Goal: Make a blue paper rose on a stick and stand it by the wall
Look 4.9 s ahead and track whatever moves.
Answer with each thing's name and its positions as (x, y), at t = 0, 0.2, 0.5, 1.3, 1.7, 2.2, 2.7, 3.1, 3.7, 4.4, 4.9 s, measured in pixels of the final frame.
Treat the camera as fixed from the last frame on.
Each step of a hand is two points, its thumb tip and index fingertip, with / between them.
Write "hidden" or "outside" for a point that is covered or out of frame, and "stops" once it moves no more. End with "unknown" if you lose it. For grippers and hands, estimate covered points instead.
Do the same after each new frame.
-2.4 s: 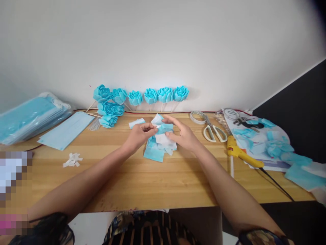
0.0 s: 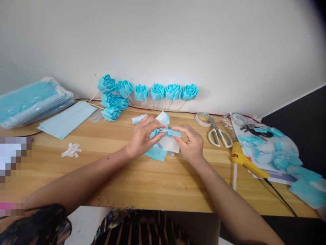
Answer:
blue and white paper petal piece: (171, 139) (170, 140) (169, 140) (171, 138) (170, 140) (176, 134) (176, 134) (177, 135) (175, 139) (166, 134) (171, 135)
small white tape backing strip: hidden hidden hidden (165, 127) (165, 128) (109, 111) (73, 147) hidden hidden hidden hidden
left hand: (165, 132)/(166, 129) (164, 130)/(164, 131) (163, 129)/(161, 133) (162, 125)/(163, 132) (165, 131)/(162, 134) (111, 105)/(106, 116) (71, 147)/(67, 147) (89, 143)/(98, 142) (174, 134)/(168, 137) (159, 128)/(159, 130) (164, 131)/(165, 125)
right hand: (175, 134)/(170, 130) (177, 134)/(169, 131) (176, 134)/(169, 133) (178, 130)/(175, 129) (176, 131)/(173, 131) (182, 125)/(180, 124) (180, 125)/(179, 124) (182, 124)/(180, 127) (179, 125)/(178, 134) (171, 133)/(170, 122) (165, 140)/(168, 117)

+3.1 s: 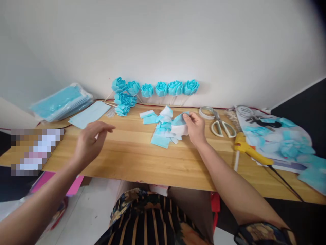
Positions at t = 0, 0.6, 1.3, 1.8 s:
blue and white paper petal piece: (180, 125) (178, 128) (169, 124) (174, 124)
left hand: (109, 128)/(115, 129) (177, 124)/(171, 127) (163, 118)/(164, 121) (167, 119)/(168, 116)
right hand: (184, 114)/(182, 118) (180, 115)/(180, 124) (174, 122)/(173, 114) (168, 128)/(171, 110)

